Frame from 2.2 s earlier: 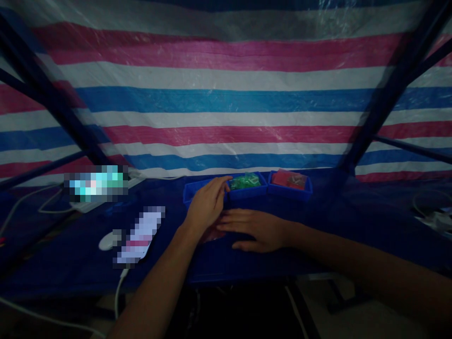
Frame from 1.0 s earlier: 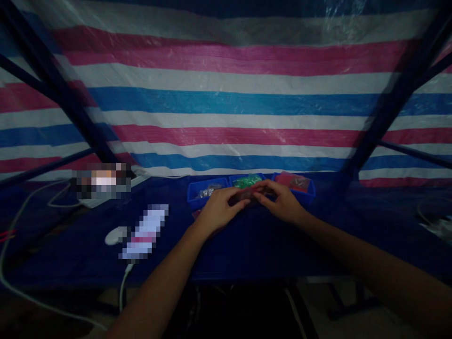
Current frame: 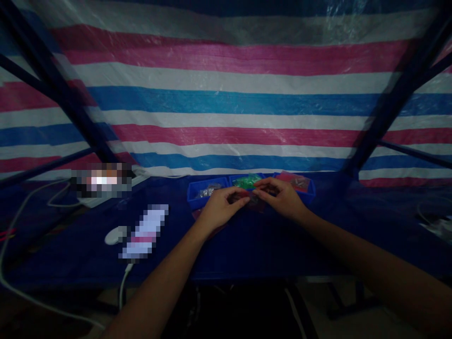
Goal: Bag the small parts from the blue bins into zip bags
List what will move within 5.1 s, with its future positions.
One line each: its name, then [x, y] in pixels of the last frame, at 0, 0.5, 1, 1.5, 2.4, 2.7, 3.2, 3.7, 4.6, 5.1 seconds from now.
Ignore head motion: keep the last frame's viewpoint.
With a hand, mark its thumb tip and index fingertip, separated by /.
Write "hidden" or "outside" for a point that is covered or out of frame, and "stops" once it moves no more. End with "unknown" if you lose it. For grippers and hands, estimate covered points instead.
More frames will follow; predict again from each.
pink zip bag with small parts: [251, 199] [249, 191] [244, 199] [250, 200] [245, 198] [255, 192] [250, 196] [261, 187] [281, 178] [281, 177]
pink zip bag with small parts: [215, 227] [215, 227] [215, 227] [215, 227] [215, 227] [215, 227] [215, 227] [215, 227] [215, 227] [208, 217]
left hand: [248, 200]/[251, 195] [241, 191]/[239, 178] [246, 194]/[243, 182] [244, 192]/[241, 181] [245, 198]/[245, 182] [244, 193]/[246, 181] [246, 196]/[248, 199] [247, 197]/[248, 182] [241, 208]/[244, 203] [230, 238]/[235, 225]
right hand: [255, 194]/[254, 186] [262, 182]/[261, 177] [253, 197]/[252, 195] [257, 191]/[255, 188] [256, 194]/[255, 190] [260, 186]/[264, 185] [260, 185]/[262, 177] [265, 182]/[266, 177] [275, 182]/[280, 175] [273, 179]/[276, 172]

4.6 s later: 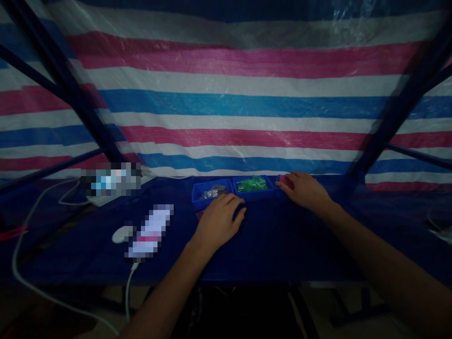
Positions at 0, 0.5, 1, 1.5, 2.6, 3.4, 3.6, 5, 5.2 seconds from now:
pink zip bag with small parts: [285, 181] [285, 180] [296, 183] [296, 183] hidden hidden hidden hidden hidden
pink zip bag with small parts: [201, 216] [214, 218] [238, 237] [246, 227] [255, 200] [254, 199] [252, 200] [255, 199] [254, 196]
left hand: [245, 210]/[248, 205] [234, 240]/[238, 227] [258, 299]/[258, 260] [235, 223]/[241, 216] [253, 195]/[250, 184] [248, 192]/[245, 182] [247, 191]/[243, 181] [257, 201]/[260, 190] [257, 201]/[262, 192]
right hand: [279, 184]/[284, 178] [277, 182]/[280, 175] [256, 209]/[250, 199] [262, 197]/[251, 193] [260, 194]/[259, 191] [262, 192]/[262, 189] [262, 191]/[263, 188] [261, 198]/[255, 193] [260, 199]/[252, 193]

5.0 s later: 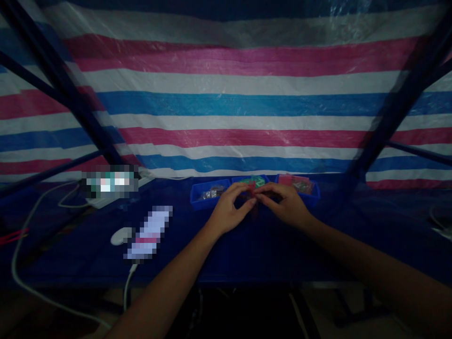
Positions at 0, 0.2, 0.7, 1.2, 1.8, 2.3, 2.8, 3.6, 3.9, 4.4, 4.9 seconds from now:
pink zip bag with small parts: [253, 200] [252, 196] [254, 199] [253, 201] [251, 184] [259, 201] [300, 173] [293, 182] [294, 184] hidden hidden
stack of pink zip bags: [296, 184] [296, 184] [296, 184] [296, 184] [296, 184] [296, 184] [296, 184] [296, 184] [296, 184] [297, 192] [260, 203]
blue plastic bin: [301, 191] [301, 191] [301, 191] [301, 191] [301, 191] [301, 191] [301, 191] [301, 191] [291, 194] [297, 199] hidden
left hand: [255, 201]/[259, 190] [256, 201]/[260, 192] [254, 199]/[262, 196] [254, 210]/[255, 204] [243, 186]/[239, 180] [254, 198]/[251, 185] [250, 198]/[253, 189] [253, 205]/[258, 196] [253, 206]/[258, 197] [256, 206]/[260, 201] [262, 216]/[265, 212]
right hand: [260, 198]/[254, 193] [259, 200]/[250, 193] [260, 196]/[257, 194] [261, 194]/[258, 193] [263, 187]/[264, 187] [261, 197]/[259, 189] [298, 168]/[293, 163] [301, 190]/[296, 179] [308, 201]/[295, 180] [323, 196]/[305, 169] [282, 207]/[272, 165]

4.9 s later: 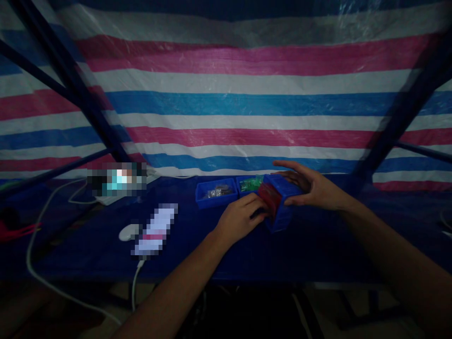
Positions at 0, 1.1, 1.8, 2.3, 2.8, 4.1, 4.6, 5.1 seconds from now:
stack of pink zip bags: [268, 201] [264, 217] [269, 212] [267, 216] [273, 217] [267, 214] [267, 213] [261, 220]
blue plastic bin: [282, 200] [273, 195] [297, 194] [305, 180] [302, 185] [306, 184] stops
left hand: [267, 215]/[270, 211] [267, 223]/[267, 200] [262, 225]/[266, 202] [268, 233]/[263, 206] [275, 230]/[277, 202] [271, 226]/[273, 203] [266, 214]/[266, 208] [269, 246]/[248, 208]
right hand: [288, 206]/[278, 164] [269, 204]/[273, 165] [313, 189]/[298, 160] [321, 187]/[317, 158] [304, 186]/[306, 161] [272, 223]/[260, 200] [267, 222]/[259, 195] [256, 223]/[254, 197]

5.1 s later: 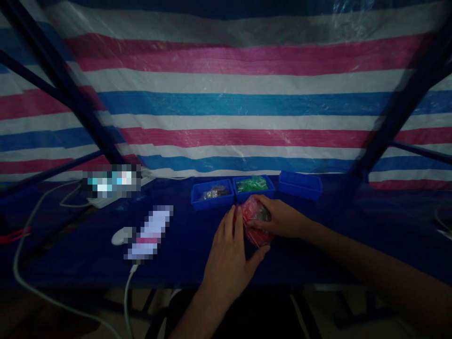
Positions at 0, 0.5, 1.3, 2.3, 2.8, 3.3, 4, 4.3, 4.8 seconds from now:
stack of pink zip bags: [257, 222] [260, 221] [252, 225] [229, 229] [230, 230] [216, 224] stops
blue plastic bin: [254, 189] [254, 189] [254, 189] [258, 193] [277, 194] [282, 197] [267, 200] [267, 199] [269, 196]
bunch of small green parts: [251, 185] [251, 185] [251, 185] [256, 189] [275, 193] [265, 213] [264, 227] [266, 227] [269, 226]
left hand: [266, 249]/[244, 210] [273, 238]/[255, 200] [282, 241]/[271, 214] [254, 223]/[247, 218] [248, 218]/[253, 215] [246, 214]/[255, 198] [271, 234]/[276, 210] [275, 237]/[277, 209] [276, 238]/[280, 208]
right hand: [252, 225]/[250, 198] [255, 216]/[253, 195] [268, 196]/[263, 186] [270, 204]/[267, 173] [293, 202]/[284, 160] [287, 200]/[292, 146] [265, 219]/[268, 167] [266, 216]/[267, 168] [268, 209]/[268, 167]

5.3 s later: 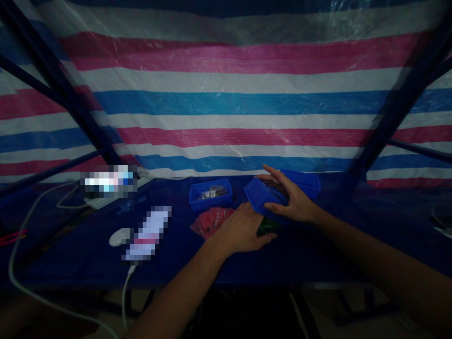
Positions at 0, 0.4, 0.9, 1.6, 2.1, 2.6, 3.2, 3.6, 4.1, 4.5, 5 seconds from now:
blue plastic bin: [266, 196] [267, 197] [264, 200] [263, 202] [280, 186] [278, 174] [253, 184] [252, 186] [253, 189] [256, 187] [259, 188]
bunch of small green parts: [268, 225] [270, 226] [270, 228] [271, 230] [276, 222] [280, 219] [272, 217] stops
left hand: [275, 238]/[278, 205] [275, 238]/[280, 207] [278, 237]/[281, 209] [279, 240]/[281, 220] [282, 243]/[289, 215] [282, 242]/[290, 214] [246, 200]/[247, 184] [236, 198]/[241, 193] [235, 196]/[241, 191] [240, 193]/[245, 191] [242, 194]/[248, 192]
right hand: [266, 210]/[265, 166] [267, 210]/[266, 166] [264, 212]/[262, 170] [263, 215]/[259, 172] [278, 193]/[277, 156] [284, 174]/[302, 139] [271, 191]/[270, 172] [274, 189]/[271, 182] [283, 186]/[276, 176] [282, 193]/[272, 180] [281, 192]/[274, 188]

